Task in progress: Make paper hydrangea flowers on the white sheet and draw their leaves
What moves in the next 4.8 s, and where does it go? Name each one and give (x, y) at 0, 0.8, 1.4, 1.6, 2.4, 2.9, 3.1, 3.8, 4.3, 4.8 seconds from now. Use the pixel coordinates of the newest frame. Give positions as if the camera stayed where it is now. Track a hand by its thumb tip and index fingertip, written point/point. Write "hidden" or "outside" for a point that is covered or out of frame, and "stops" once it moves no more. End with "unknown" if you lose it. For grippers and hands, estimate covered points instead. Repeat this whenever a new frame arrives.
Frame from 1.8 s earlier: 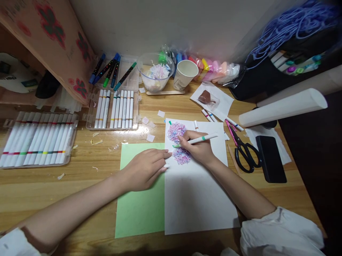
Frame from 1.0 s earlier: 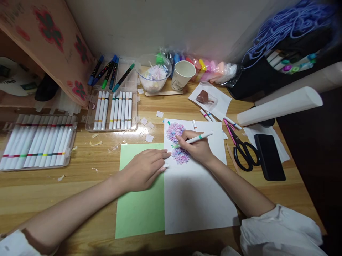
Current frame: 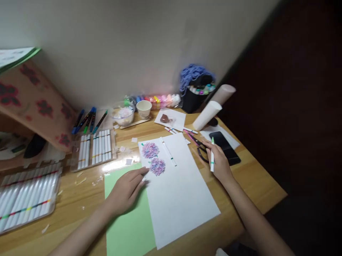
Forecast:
white marker with light green tip: (212, 156) (252, 155) (199, 174) (195, 170) (191, 172) stops
white marker with dark green tip and brown band: (169, 153) (169, 153) (169, 153) (169, 153) (178, 192) (193, 203) (222, 164) (179, 185) stops
white cap of the light green marker: (143, 178) (138, 173) (149, 193) (154, 193) (164, 217) (172, 239) (153, 218) (155, 179) stops
white cap of the dark green marker: (175, 164) (175, 164) (175, 164) (175, 164) (160, 201) (170, 220) (164, 206) (151, 172) stops
left hand: (143, 183)/(147, 181) (143, 179)/(142, 180) (152, 198)/(154, 202) (154, 199)/(158, 199) unknown
right hand: (206, 150)/(202, 143) (241, 147)/(239, 147) (194, 166)/(188, 167) (192, 158)/(185, 158) (170, 197)/(176, 195) (188, 217)/(191, 232) (215, 169)/(217, 173) (168, 182)/(169, 181) stops

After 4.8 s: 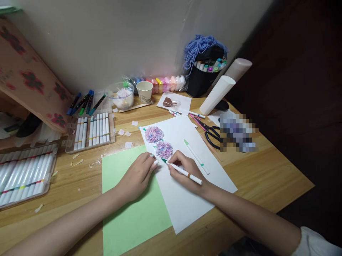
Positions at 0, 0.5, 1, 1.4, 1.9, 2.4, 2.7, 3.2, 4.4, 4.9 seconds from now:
white marker with dark green tip and brown band: (183, 171) (184, 171) (185, 171) (185, 172) (185, 173) (186, 172) (185, 172) (186, 172) (187, 169) (197, 165)
right hand: (170, 166)/(172, 166) (170, 167)/(171, 165) (171, 167)/(173, 166) (171, 167)/(173, 167) (172, 169)/(174, 168) (173, 168)/(174, 167) (172, 168)/(174, 168) (172, 168)/(174, 168) (174, 164)/(176, 164) (182, 157)/(184, 158)

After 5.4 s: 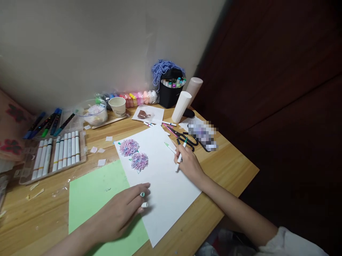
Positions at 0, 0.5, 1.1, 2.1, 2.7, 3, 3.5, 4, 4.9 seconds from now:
white marker with light green tip: (172, 149) (182, 149) stops
white marker with dark green tip and brown band: (181, 154) (175, 149) (164, 158) (163, 156) stops
right hand: (181, 159)/(176, 158) (168, 142)/(159, 146) (148, 159)/(158, 161) (150, 155)/(158, 159) (152, 156)/(160, 160) (152, 156)/(160, 159) (153, 155)/(161, 159) (153, 155)/(161, 158) (151, 152)/(159, 158)

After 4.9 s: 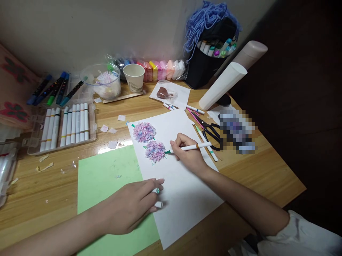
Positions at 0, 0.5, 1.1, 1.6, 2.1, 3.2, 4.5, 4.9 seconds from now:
white marker with dark green tip and brown band: (189, 148) (189, 148) (187, 149) (187, 149) (187, 149) (190, 148) (193, 145) (185, 168)
white cap of the light green marker: (159, 205) (159, 204) (158, 205) (159, 204) (159, 204) (159, 205) (159, 204) (151, 180)
white cap of the dark green marker: (157, 191) (157, 191) (156, 191) (156, 191) (157, 190) (157, 191) (157, 190) (146, 169)
left hand: (155, 208)/(155, 206) (156, 208)/(156, 206) (156, 207)/(156, 206) (156, 208)/(156, 206) (157, 207)/(155, 206) (155, 207)/(155, 206) (155, 208)/(158, 205) (149, 184)/(156, 181)
right hand: (170, 142)/(179, 151) (169, 144)/(179, 152) (168, 145)/(178, 153) (169, 145)/(179, 152) (170, 145)/(180, 153) (173, 145)/(183, 151) (177, 137)/(185, 147) (168, 173)/(169, 169)

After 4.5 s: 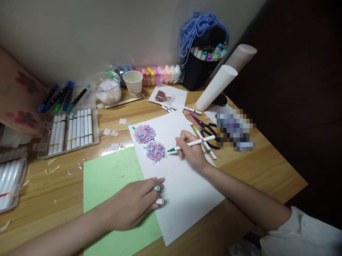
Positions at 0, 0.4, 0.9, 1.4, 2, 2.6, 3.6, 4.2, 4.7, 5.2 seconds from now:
white marker with dark green tip and brown band: (191, 144) (183, 166) (178, 172) (192, 153) (188, 150) (229, 126) (221, 145) (189, 157) stops
white cap of the light green marker: (160, 201) (152, 178) (156, 187) (157, 192) (158, 191) (157, 189) (157, 190) (159, 192) stops
white cap of the dark green marker: (158, 188) (147, 168) (151, 176) (156, 182) (156, 180) (155, 179) (155, 180) stops
left hand: (156, 204)/(159, 202) (150, 182)/(156, 180) (155, 191)/(158, 187) (157, 197)/(158, 194) (155, 194)/(158, 192) (152, 191)/(156, 192) (152, 191)/(156, 192) (156, 194)/(159, 191) stops
right hand: (175, 137)/(183, 146) (167, 170)/(169, 167) (163, 178)/(162, 175) (171, 152)/(176, 153) (167, 151)/(176, 153) (222, 119)/(223, 118) (212, 132)/(190, 134) (174, 157)/(176, 156) (173, 157)/(173, 157) (176, 157)/(178, 158)

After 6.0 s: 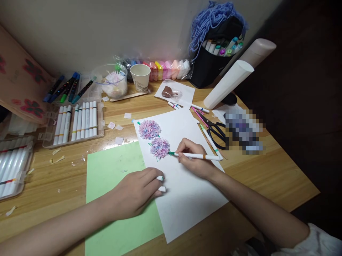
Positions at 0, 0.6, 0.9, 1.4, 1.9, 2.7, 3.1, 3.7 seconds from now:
white marker with dark green tip and brown band: (194, 156) (197, 156) (196, 157) (185, 175) (187, 171) (186, 172) (184, 171) (188, 170)
right hand: (178, 154)/(180, 155) (180, 153)/(183, 155) (180, 155)/(183, 157) (171, 171)/(169, 167) (171, 166)/(170, 163) (170, 169)/(170, 166) (169, 167)/(169, 164) (171, 166)/(172, 164)

